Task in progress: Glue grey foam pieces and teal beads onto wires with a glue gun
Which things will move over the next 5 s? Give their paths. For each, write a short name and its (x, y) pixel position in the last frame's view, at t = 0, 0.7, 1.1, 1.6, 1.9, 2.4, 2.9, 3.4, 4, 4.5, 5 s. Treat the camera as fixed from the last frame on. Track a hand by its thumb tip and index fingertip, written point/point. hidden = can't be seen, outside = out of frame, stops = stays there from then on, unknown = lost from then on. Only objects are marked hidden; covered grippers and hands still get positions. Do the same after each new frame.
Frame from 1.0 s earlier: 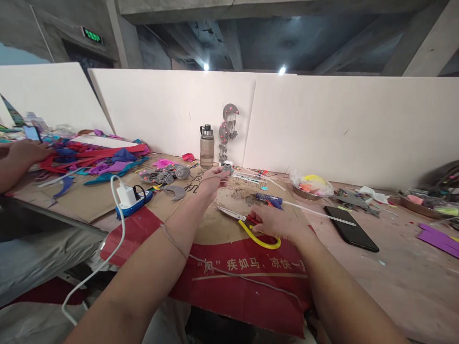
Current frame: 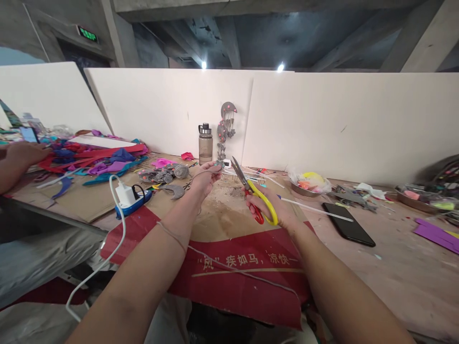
scissors with red and yellow handles: (253, 194) (252, 197) (252, 197) (258, 197) (251, 205) (255, 215) stops
small grey foam piece on a string: (219, 164) (224, 165) (225, 166) (222, 165) (223, 166) (248, 175) (276, 176) (282, 175) (258, 182) (253, 186) (251, 184)
left hand: (223, 166)/(218, 165) (227, 167)/(226, 161) (229, 168)/(229, 162) (225, 167)/(220, 166) (227, 166)/(221, 168) (248, 177)/(241, 178) (266, 207)/(266, 202) (263, 191)/(262, 205) (255, 181)/(254, 184) (253, 181)/(252, 186) (252, 182)/(249, 186)
right hand: (247, 199)/(243, 197) (247, 201)/(241, 202) (248, 200)/(242, 197) (249, 199)/(245, 200) (254, 207)/(252, 203) (255, 180)/(252, 182) (278, 174)/(278, 180) (286, 172)/(284, 180) (264, 182)/(265, 189) (258, 184)/(259, 189) (253, 185)/(255, 184)

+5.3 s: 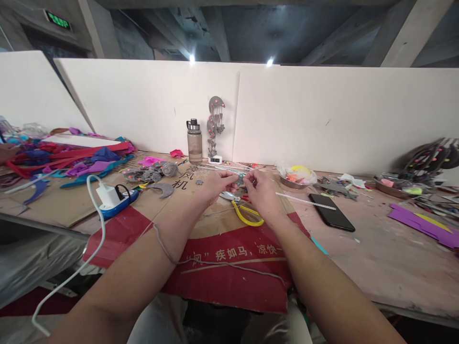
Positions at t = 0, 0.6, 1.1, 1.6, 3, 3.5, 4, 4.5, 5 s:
blue glue gun: hidden hidden hidden hidden (252, 189) (254, 184) (257, 177) (250, 164) (246, 167)
small grey foam piece on a string: (241, 181) (244, 180) (242, 181) (235, 174) (213, 158) (221, 162) (220, 162) (221, 164) (223, 166)
left hand: (242, 177)/(239, 181) (243, 180)/(243, 179) (241, 180)/(241, 179) (236, 175)/(233, 177) (214, 158)/(210, 160) (220, 162)/(217, 164) (219, 163)/(216, 165) (221, 164)/(218, 166) (223, 166)/(221, 166)
right hand: (247, 180)/(246, 181) (251, 175)/(252, 182) (247, 179)/(249, 179) (253, 172)/(252, 178) (257, 191)/(262, 190) unknown

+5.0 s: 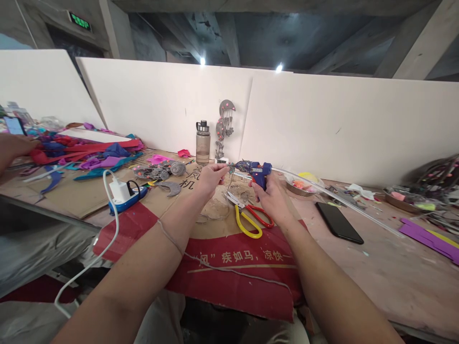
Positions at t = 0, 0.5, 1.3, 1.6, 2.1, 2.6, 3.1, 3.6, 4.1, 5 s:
blue glue gun: (257, 171) (256, 171) (256, 171) (256, 171) (257, 184) (258, 195) hidden hidden hidden hidden
small grey foam piece on a string: (232, 168) (232, 169) (232, 168) (232, 168) (231, 168) (238, 170) (245, 176) (247, 178) stops
left hand: (232, 168)/(229, 169) (232, 168)/(229, 169) (233, 167)/(229, 168) (233, 167)/(229, 169) (232, 167)/(228, 168) (239, 171)/(235, 172) (243, 177)/(244, 177) (248, 178)/(247, 178) (249, 180)/(249, 181) (250, 181)/(250, 182)

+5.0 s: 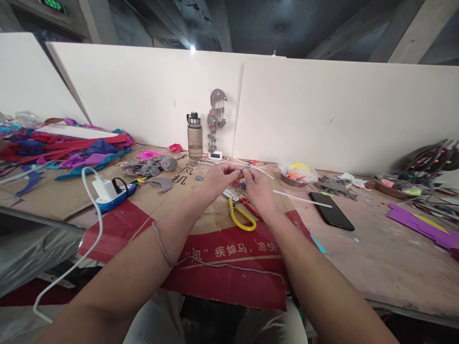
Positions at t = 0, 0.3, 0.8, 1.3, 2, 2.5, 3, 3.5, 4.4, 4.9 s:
right hand: (245, 170)/(240, 180) (244, 171)/(240, 181) (244, 174)/(245, 172) (249, 171)/(248, 176) (247, 172)/(246, 177) (249, 173)/(248, 179) (247, 174)/(246, 176) (246, 172)/(242, 179) (241, 174)/(242, 181) (246, 174)/(246, 177)

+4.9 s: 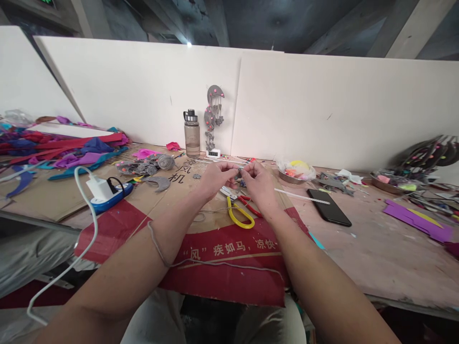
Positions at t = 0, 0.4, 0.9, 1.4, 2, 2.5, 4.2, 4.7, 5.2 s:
blue glue gun: hidden hidden hidden hidden hidden hidden (256, 190) (252, 182) (249, 172)
small grey foam piece on a string: (240, 172) (237, 172) (238, 173) (240, 175) (237, 173) (240, 173) (216, 156) stops
left hand: (239, 173)/(240, 172) (239, 172)/(236, 175) (239, 171)/(238, 174) (241, 170)/(239, 176) (237, 171)/(234, 175) (240, 170)/(238, 173) (215, 154)/(214, 157) (219, 155)/(217, 158) (218, 156)/(216, 161)
right hand: (244, 172)/(244, 174) (241, 173)/(241, 174) (243, 171)/(242, 173) (244, 174)/(243, 177) (244, 173)/(243, 175) (244, 170)/(245, 179) (258, 176)/(261, 185) unknown

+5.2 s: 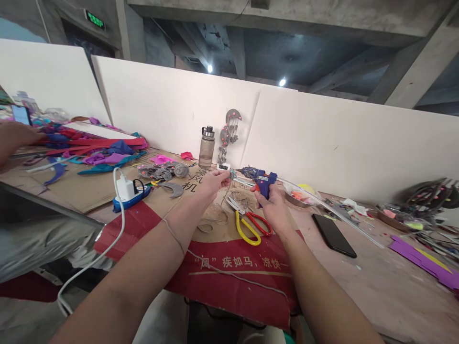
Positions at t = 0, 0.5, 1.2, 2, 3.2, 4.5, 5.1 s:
blue glue gun: (260, 190) (258, 181) (255, 182) (255, 181) (258, 200) hidden hidden
small grey foam piece on a string: (233, 174) (234, 176) (233, 176) (233, 176) (241, 178) (253, 188) (253, 189)
left hand: (234, 172)/(230, 176) (236, 172)/(232, 176) (235, 173)/(232, 177) (235, 173)/(232, 177) (240, 179)/(240, 179) (252, 191)/(253, 190) (250, 192)/(253, 188)

